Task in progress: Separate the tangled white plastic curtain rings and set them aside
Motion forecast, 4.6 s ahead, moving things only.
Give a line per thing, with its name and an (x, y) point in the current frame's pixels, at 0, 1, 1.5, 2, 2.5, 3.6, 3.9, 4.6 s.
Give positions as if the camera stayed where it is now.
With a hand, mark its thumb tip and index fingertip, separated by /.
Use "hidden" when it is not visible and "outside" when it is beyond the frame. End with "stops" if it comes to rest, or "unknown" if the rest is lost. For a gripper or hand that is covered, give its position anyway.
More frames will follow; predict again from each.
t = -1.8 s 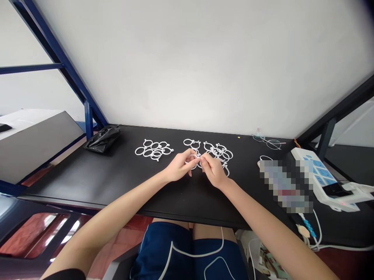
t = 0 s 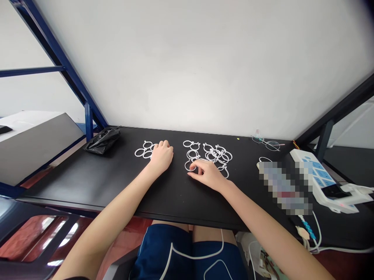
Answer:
white plastic curtain ring: (190, 166) (190, 169) (191, 173) (187, 174) (188, 167) (191, 163) stops
left hand: (172, 151)/(171, 154) (172, 153)/(172, 152) (175, 153)/(173, 152) (184, 160)/(187, 161) (185, 170)/(190, 166) (193, 165)/(189, 164) (193, 165)/(187, 164) (190, 163)/(191, 161)
right hand: (190, 174)/(191, 172) (189, 178)/(191, 174) (187, 182)/(191, 176) (187, 182)/(191, 177) (192, 174)/(193, 175) (191, 168)/(189, 166) stops

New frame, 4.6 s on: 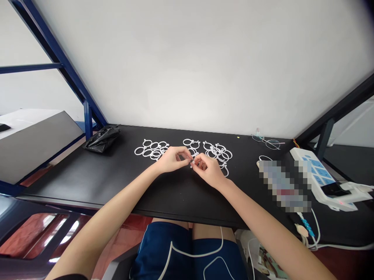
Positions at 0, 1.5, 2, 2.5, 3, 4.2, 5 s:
right hand: (193, 164)/(195, 165) (200, 157)/(201, 166) (198, 157)/(201, 167) (197, 158)/(199, 168) stops

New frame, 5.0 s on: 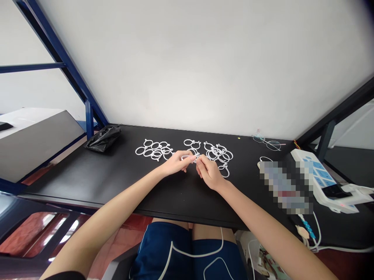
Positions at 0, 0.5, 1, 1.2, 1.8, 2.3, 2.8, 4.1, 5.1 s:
white plastic curtain ring: (188, 157) (188, 157) (188, 158) (188, 158) (187, 157) (170, 155) (168, 156) hidden hidden
white plastic curtain ring: hidden (192, 152) (192, 152) (192, 152) (192, 152) (192, 152) (191, 156) (191, 157) (188, 161)
left hand: (196, 156)/(191, 164) (196, 156)/(186, 165) (197, 156)/(187, 166) (197, 156)/(187, 166) (196, 155)/(189, 164) (181, 151)/(169, 150) (175, 153)/(166, 151) (191, 162)/(191, 152) (190, 166)/(190, 160)
right hand: (198, 161)/(199, 169) (199, 160)/(199, 169) (199, 160)/(200, 169) (199, 160)/(200, 170) (198, 160)/(198, 168) (187, 172)/(186, 156) (191, 170)/(188, 164) (195, 162)/(192, 165) (193, 165)/(190, 163)

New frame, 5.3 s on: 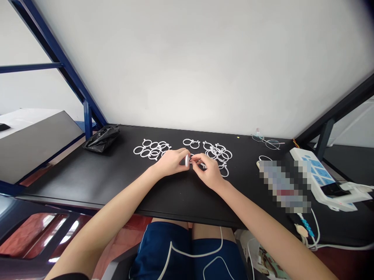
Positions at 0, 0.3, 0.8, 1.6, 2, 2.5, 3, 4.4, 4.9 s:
white plastic curtain ring: (187, 161) (191, 167) (187, 178) (173, 182) (181, 172) (191, 162) (193, 162) (190, 158) (190, 158)
left hand: (188, 163)/(188, 160) (187, 162)/(187, 162) (186, 160)/(186, 161) (185, 152)/(184, 153) (189, 155)/(187, 157) (193, 159)/(191, 159) (194, 160)/(191, 158) stops
right hand: (194, 162)/(191, 160) (195, 163)/(191, 158) (194, 162)/(191, 161) (176, 190)/(173, 182) (184, 179)/(187, 179) (191, 167)/(193, 171) (193, 161)/(194, 166) (193, 160)/(190, 161) (192, 161)/(191, 162)

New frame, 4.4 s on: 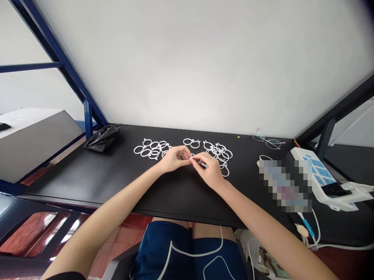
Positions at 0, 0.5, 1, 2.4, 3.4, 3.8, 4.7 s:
right hand: (193, 160)/(191, 160) (192, 160)/(191, 162) (193, 160)/(191, 160) (192, 160)/(192, 159) (195, 159)/(193, 159) (194, 160)/(193, 159) (196, 161)/(197, 170)

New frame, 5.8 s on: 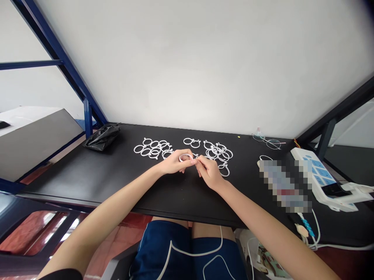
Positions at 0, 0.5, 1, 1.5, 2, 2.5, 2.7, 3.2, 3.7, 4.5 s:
white plastic curtain ring: (186, 157) (186, 157) (186, 156) (179, 146) (154, 133) (157, 137) (160, 139) (158, 138) (157, 139) hidden
left hand: (196, 161)/(191, 163) (197, 160)/(191, 162) (197, 159)/(193, 161) (189, 146)/(187, 146) (160, 133)/(156, 131) (164, 135)/(159, 139) (162, 134)/(160, 139) (160, 135)/(160, 132) (156, 135)/(160, 134) (154, 137)/(159, 136)
right hand: (196, 161)/(197, 169) (195, 160)/(198, 169) (195, 160)/(197, 168) (193, 160)/(193, 164) (187, 169)/(184, 165) (187, 171)/(185, 169) (188, 170)/(186, 170) stops

